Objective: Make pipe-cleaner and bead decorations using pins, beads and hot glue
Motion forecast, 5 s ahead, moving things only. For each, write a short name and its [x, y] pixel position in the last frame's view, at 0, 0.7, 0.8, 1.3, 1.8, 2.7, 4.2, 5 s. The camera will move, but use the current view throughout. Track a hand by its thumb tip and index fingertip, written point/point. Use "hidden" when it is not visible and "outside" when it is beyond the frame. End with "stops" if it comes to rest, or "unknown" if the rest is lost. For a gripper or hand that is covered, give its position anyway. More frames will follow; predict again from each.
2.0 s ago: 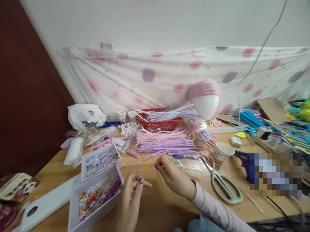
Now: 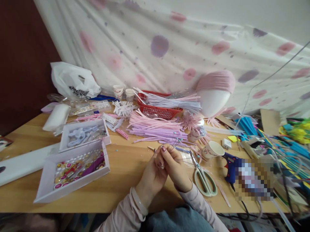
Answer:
thin wooden skewer: [162, 153] [174, 160] [175, 161] [176, 160] [172, 158] [170, 158] [169, 157] [174, 157]
bunch of beaded pins: [174, 142] [151, 147] [149, 146] [136, 144] [127, 141] [76, 139] hidden hidden
left hand: [161, 151]/[161, 153] [158, 154]/[162, 152] [156, 152]/[161, 154] [148, 149]/[153, 150] [142, 147]/[145, 148] [75, 143]/[78, 147] [91, 152]/[95, 150] [83, 152]/[86, 152]

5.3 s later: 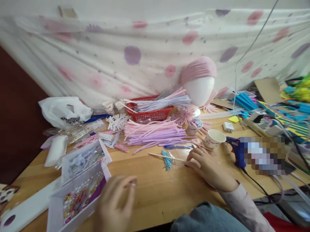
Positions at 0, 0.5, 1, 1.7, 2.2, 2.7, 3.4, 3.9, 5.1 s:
thin wooden skewer: [172, 159] [172, 151] [182, 140] [187, 142] [187, 144] [187, 143] stops
clear bag of blue beads: [170, 160] [170, 158] [167, 158] [171, 159] [167, 160] [173, 157] [169, 163] [171, 157] [166, 150]
left hand: [129, 184]/[134, 181] [177, 185]/[177, 168] [174, 179]/[175, 162] [161, 143]/[158, 139] [161, 138]/[160, 135] [168, 166]/[176, 166] [162, 140]/[157, 137] [168, 154]/[169, 151] [163, 153]/[158, 144]
right hand: [187, 162]/[188, 163] [191, 155]/[190, 159] [200, 149]/[201, 155] [180, 146]/[174, 143] [169, 152]/[166, 153] [174, 151]/[167, 150] [170, 157]/[164, 158] [171, 155]/[168, 153] [173, 154]/[170, 149]

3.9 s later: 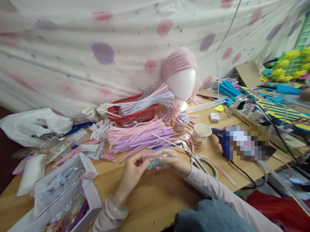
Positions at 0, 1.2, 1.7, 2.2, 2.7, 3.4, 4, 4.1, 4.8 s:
clear bag of blue beads: [156, 162] [151, 155] [153, 155] [152, 157] [152, 158] [152, 153] [152, 156] [154, 157] [154, 163]
left hand: [153, 159]/[154, 156] [148, 159]/[143, 149] [148, 161]/[147, 152] [145, 155]/[147, 158] [146, 153]/[147, 157] [152, 156]/[147, 148] [146, 151]/[145, 154] [149, 154]/[147, 152] [150, 158]/[156, 152]
right hand: [156, 159]/[155, 156] [158, 158]/[155, 153] [159, 160]/[157, 150] [159, 155]/[156, 153] [158, 155]/[153, 154] [161, 150]/[157, 150] [159, 153]/[160, 160] [159, 152]/[158, 156] [157, 157]/[158, 167]

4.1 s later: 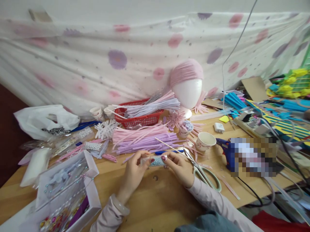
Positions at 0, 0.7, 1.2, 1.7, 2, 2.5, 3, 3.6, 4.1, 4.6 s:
thin wooden skewer: [174, 149] [172, 149] [169, 147] [162, 150] [163, 151] [166, 149] [165, 148] [168, 148] [170, 149] [173, 150]
clear bag of blue beads: [157, 161] [156, 167] [168, 150] [156, 163] [147, 180] [149, 175] [141, 172] [118, 165] [120, 167] [111, 174]
left hand: [153, 158]/[150, 155] [153, 161]/[159, 156] [132, 171]/[142, 157] [125, 178]/[133, 184] [138, 171]/[146, 165] [147, 173]/[155, 179] [134, 176]/[143, 181] [113, 175]/[115, 159] [104, 187]/[122, 175] [105, 139]/[117, 134]
right hand: [163, 156]/[161, 160] [161, 161]/[161, 171] [179, 144]/[179, 154] [158, 149]/[168, 160] [146, 161]/[159, 169] [150, 161]/[156, 174] [152, 160]/[157, 168] [155, 160]/[162, 165] [158, 158]/[161, 164] [159, 160]/[159, 166]

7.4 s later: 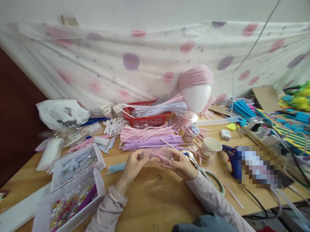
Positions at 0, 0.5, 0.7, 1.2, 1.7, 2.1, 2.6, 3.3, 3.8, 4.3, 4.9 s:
thin wooden skewer: [178, 150] [179, 152] [177, 150] [177, 151] [177, 150] [177, 150] [178, 151] [175, 150] [175, 150] [173, 151] [172, 152]
clear bag of pink beads: [158, 157] [159, 156] [159, 158] [157, 160] [158, 161] [158, 155] [159, 158] [155, 158] [156, 164] [145, 169] [110, 160]
left hand: [152, 154]/[152, 151] [155, 156]/[154, 154] [154, 155]/[154, 154] [158, 159]/[158, 154] [159, 168]/[160, 158] [155, 159]/[157, 154] [151, 160]/[157, 155] [151, 160]/[155, 154] [150, 161]/[152, 161] [128, 195]/[133, 192] [124, 199]/[131, 195]
right hand: [167, 163]/[162, 151] [164, 153]/[162, 154] [164, 154]/[163, 153] [163, 157]/[162, 156] [167, 155]/[164, 151] [171, 153]/[164, 151] [165, 154]/[164, 159] [163, 158]/[159, 151] [161, 161]/[159, 158] [150, 163]/[150, 162] [143, 175]/[146, 171]

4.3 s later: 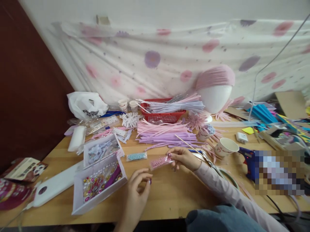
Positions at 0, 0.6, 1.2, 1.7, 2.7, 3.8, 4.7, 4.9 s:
clear bag of pink beads: [160, 162] [128, 150] stops
lilac pipe cleaner: hidden hidden hidden hidden [161, 136] [168, 110] [191, 126] [199, 129]
lilac pipe cleaner: hidden hidden hidden hidden hidden [189, 179] [193, 189] [197, 190]
left hand: [149, 180]/[152, 179] [145, 183]/[151, 180] [148, 164]/[149, 158] [156, 147]/[157, 147] [149, 134]/[149, 135] [133, 124]/[131, 125] [186, 118]/[186, 122] [200, 128]/[200, 127]
right hand: [168, 155]/[167, 155] [162, 165]/[163, 163] [188, 151]/[194, 161] [196, 147]/[194, 148] [173, 140]/[170, 139] [185, 123]/[183, 131] [201, 143]/[199, 148] [200, 135]/[193, 136]

